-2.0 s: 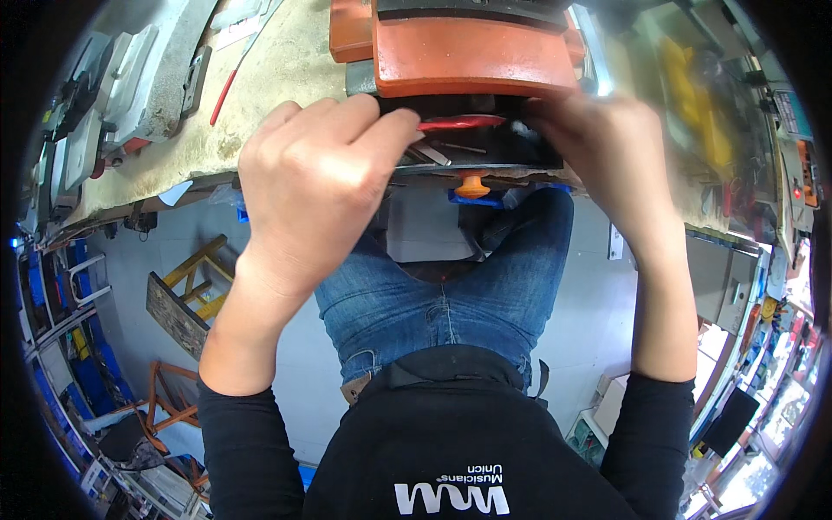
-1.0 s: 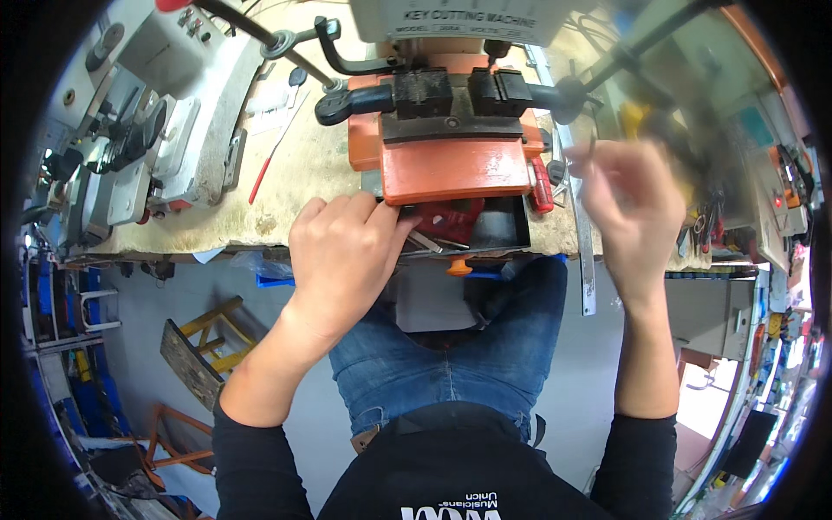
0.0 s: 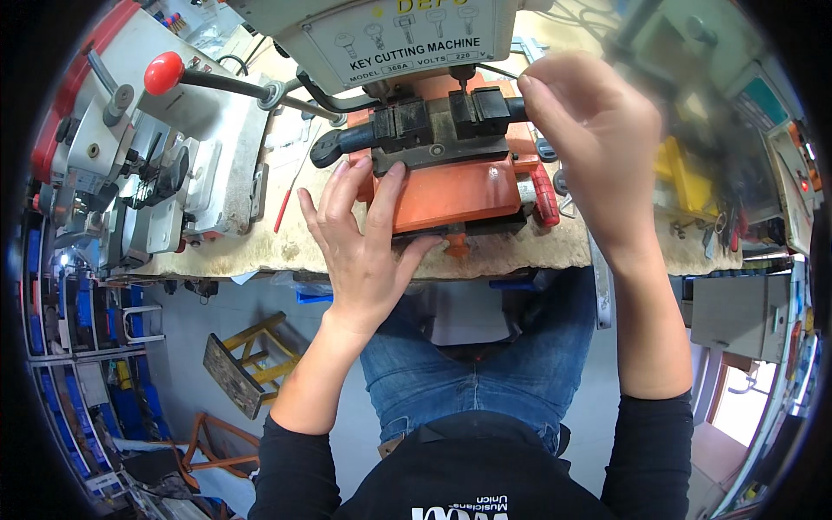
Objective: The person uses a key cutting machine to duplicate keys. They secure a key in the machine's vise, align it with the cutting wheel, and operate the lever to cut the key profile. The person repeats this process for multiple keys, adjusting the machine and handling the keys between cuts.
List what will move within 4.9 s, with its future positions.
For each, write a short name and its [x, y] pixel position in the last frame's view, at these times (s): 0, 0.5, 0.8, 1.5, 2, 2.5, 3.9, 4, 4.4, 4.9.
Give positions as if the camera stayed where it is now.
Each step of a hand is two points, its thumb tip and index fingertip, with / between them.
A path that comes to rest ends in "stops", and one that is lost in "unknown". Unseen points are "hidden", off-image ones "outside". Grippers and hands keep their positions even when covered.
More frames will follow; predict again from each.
L-shaped hex key: [499, 71] [506, 188] [528, 163] [504, 103] [505, 104] [502, 105] [497, 102] [488, 98] hidden hidden
left hand: [432, 238]/[403, 168] [479, 196]/[488, 161] [497, 209]/[524, 187] [413, 178]/[413, 155] [415, 190]/[419, 175] [417, 190]/[420, 180] [521, 239]/[532, 228] [569, 235]/[567, 228] [577, 218]/[576, 205] [541, 196]/[540, 187]
right hand: [525, 82]/[531, 82] [525, 187]/[530, 164] [547, 144]/[518, 148] [499, 69]/[499, 71] [503, 73]/[502, 80] [499, 70]/[496, 76] [481, 60]/[463, 84] [480, 63]/[462, 82] [614, 153]/[596, 159] [576, 205]/[578, 192]

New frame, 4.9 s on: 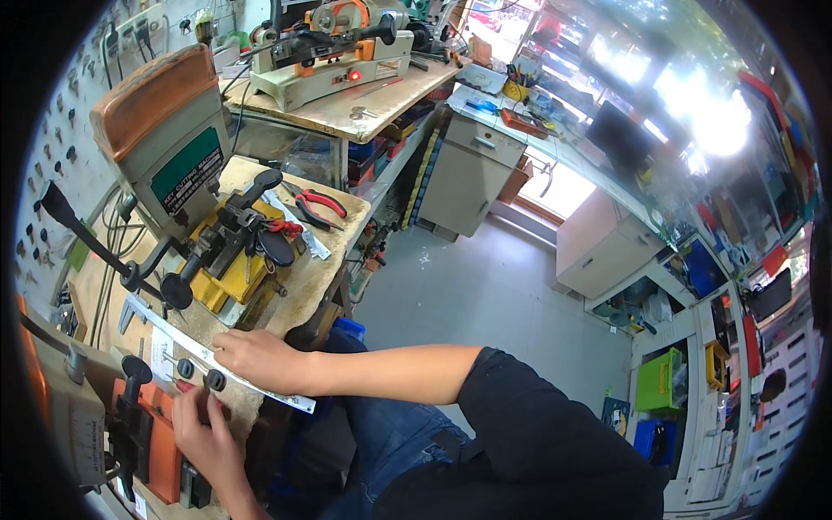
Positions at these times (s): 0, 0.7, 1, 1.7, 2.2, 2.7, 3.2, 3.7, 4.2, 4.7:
left hand: [207, 398]/[201, 394] [191, 499]/[189, 486] [183, 506]/[189, 498] [143, 476]/[130, 464] [134, 490]/[133, 471] [153, 482]/[130, 480] [144, 485]/[134, 471] [125, 479]/[130, 461] [136, 479]/[149, 474] [129, 495]/[148, 482]
right hand: [233, 364]/[226, 356] [223, 509]/[205, 507] [213, 510]/[212, 501] [173, 460]/[152, 465] [161, 462]/[141, 458] [164, 465]/[140, 457] [161, 467]/[140, 463] [162, 462]/[140, 463] [164, 461]/[143, 457] [166, 460]/[144, 454]

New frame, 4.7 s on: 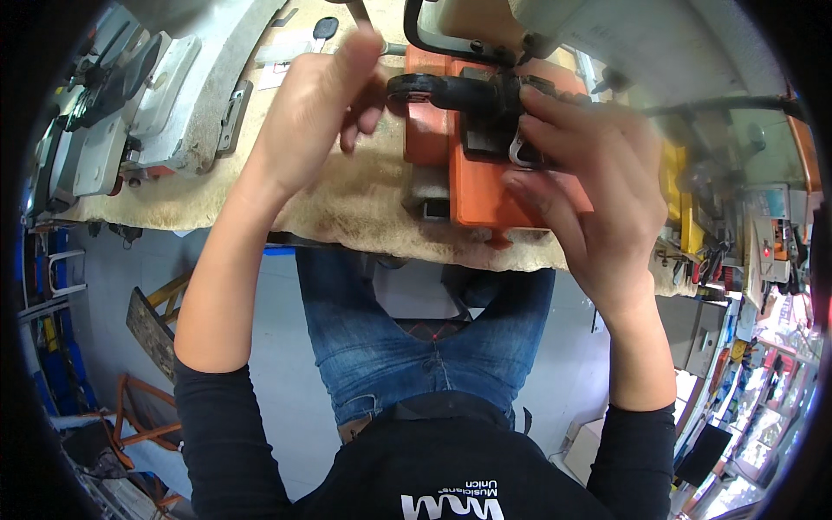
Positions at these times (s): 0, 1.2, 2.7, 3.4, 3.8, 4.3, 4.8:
silver key with open triangular head: [519, 138] [515, 138] hidden hidden hidden hidden [711, 237]
black vise clamp handle: [416, 90] [415, 92] [388, 32] [434, 35] stops
dark gray round paddle clamp handle: [693, 180] [693, 180] [693, 180] [693, 180] [693, 180] [671, 171] [689, 177]
left hand: [401, 66]/[404, 101] [422, 35]/[422, 112] [332, 34]/[364, 8] [474, 217]/[495, 188] [604, 234]/[641, 205] [671, 142]/[655, 146] [686, 158]/[677, 138]
right hand: [529, 171]/[545, 133] [530, 166]/[537, 134] [596, 345]/[611, 341] [408, 298]/[408, 297] [457, 313]/[454, 312] [582, 325]/[583, 315] [702, 259]/[716, 241]

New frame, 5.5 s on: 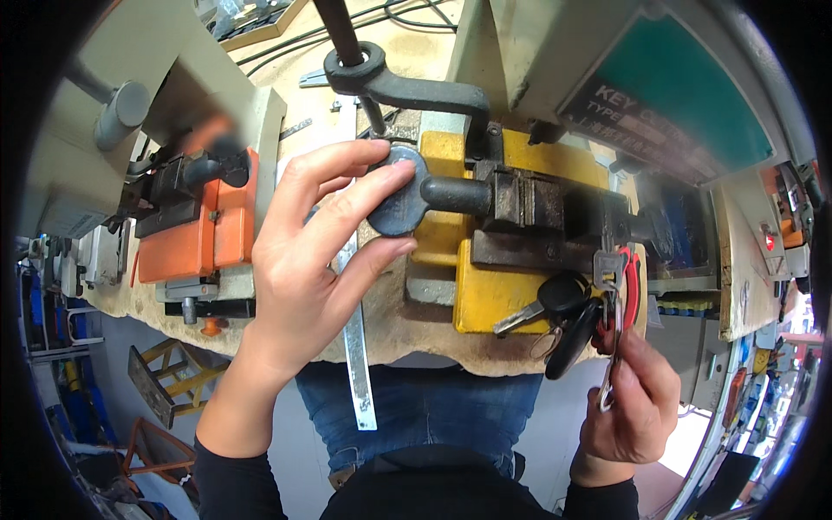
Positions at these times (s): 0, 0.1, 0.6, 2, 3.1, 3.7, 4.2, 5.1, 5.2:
silver key with open triangular head: [611, 364] [607, 370] [514, 264] [529, 261] [521, 232] [521, 271] [528, 244] stops
left hand: [397, 240]/[411, 166] [396, 242]/[408, 168] [400, 169]/[400, 132] [406, 125]/[417, 155] [405, 116]/[427, 136] [413, 127]/[431, 145] [409, 124]/[431, 145] [425, 204]/[439, 139] [410, 188]/[426, 139]
right hand: [567, 398]/[600, 369] [559, 410]/[595, 380] [521, 321]/[519, 280] [538, 303]/[534, 275] [536, 273]/[529, 247] [534, 311]/[528, 287] [539, 285]/[532, 266] stops

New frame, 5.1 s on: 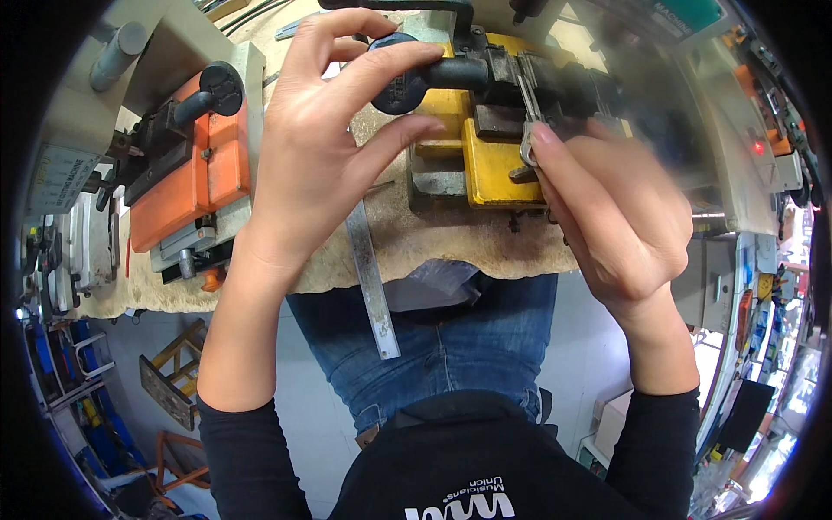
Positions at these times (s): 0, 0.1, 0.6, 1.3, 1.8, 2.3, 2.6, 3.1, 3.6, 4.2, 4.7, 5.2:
silver key with open triangular head: [532, 114] [528, 111] [523, 103] [518, 104] [520, 101] [520, 99] [520, 99] [525, 101] [519, 104] stops
left hand: [418, 97]/[424, 34] [401, 85]/[411, 39] [413, 99]/[425, 39] [398, 81]/[406, 45] [388, 43]/[383, 83] [398, 55]/[372, 35] [429, 105]/[477, 69] [477, 97]/[508, 72] [473, 109]/[511, 83] [473, 116]/[516, 87] [475, 119]/[514, 82] [445, 88]/[496, 44]
right hand: [551, 159]/[542, 131] [549, 156]/[539, 128] [552, 148]/[539, 112] [547, 140]/[536, 104] [541, 144]/[538, 104] [547, 162]/[548, 118] [554, 145]/[546, 112] [543, 146]/[546, 118] [543, 153]/[543, 120] [541, 164]/[537, 128] [541, 170]/[538, 127] [544, 172]/[539, 125]

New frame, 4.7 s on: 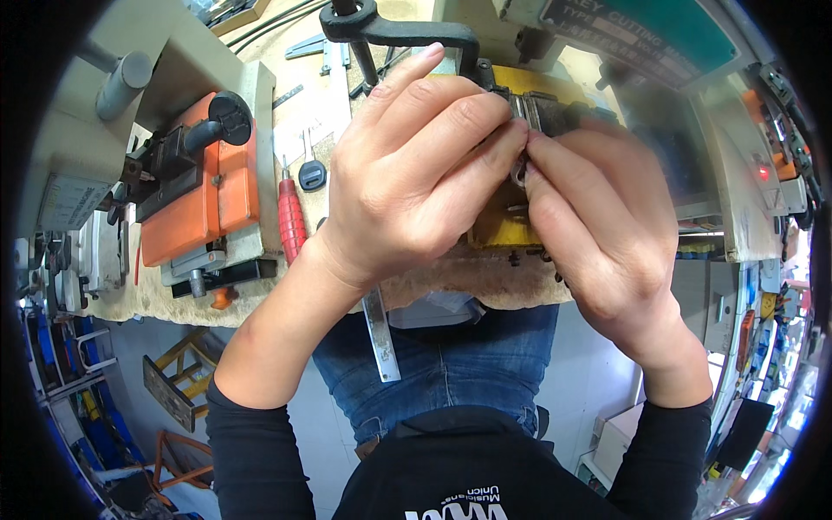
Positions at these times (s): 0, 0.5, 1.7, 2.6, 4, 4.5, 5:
silver key with open triangular head: [521, 146] [522, 149] [526, 161] [522, 179] [519, 152] [517, 148] [521, 144]
left hand: [480, 159]/[518, 125] [452, 125]/[503, 84] [494, 198]/[485, 179] [523, 144]/[515, 202] [510, 118]/[511, 177] [511, 119]/[505, 182] [513, 127]/[508, 193]
right hand: [541, 213]/[539, 173] [543, 215]/[540, 171] [546, 224]/[533, 196] [533, 251]/[519, 217] [509, 206]/[506, 68] [518, 195]/[513, 78] [514, 196]/[505, 78]

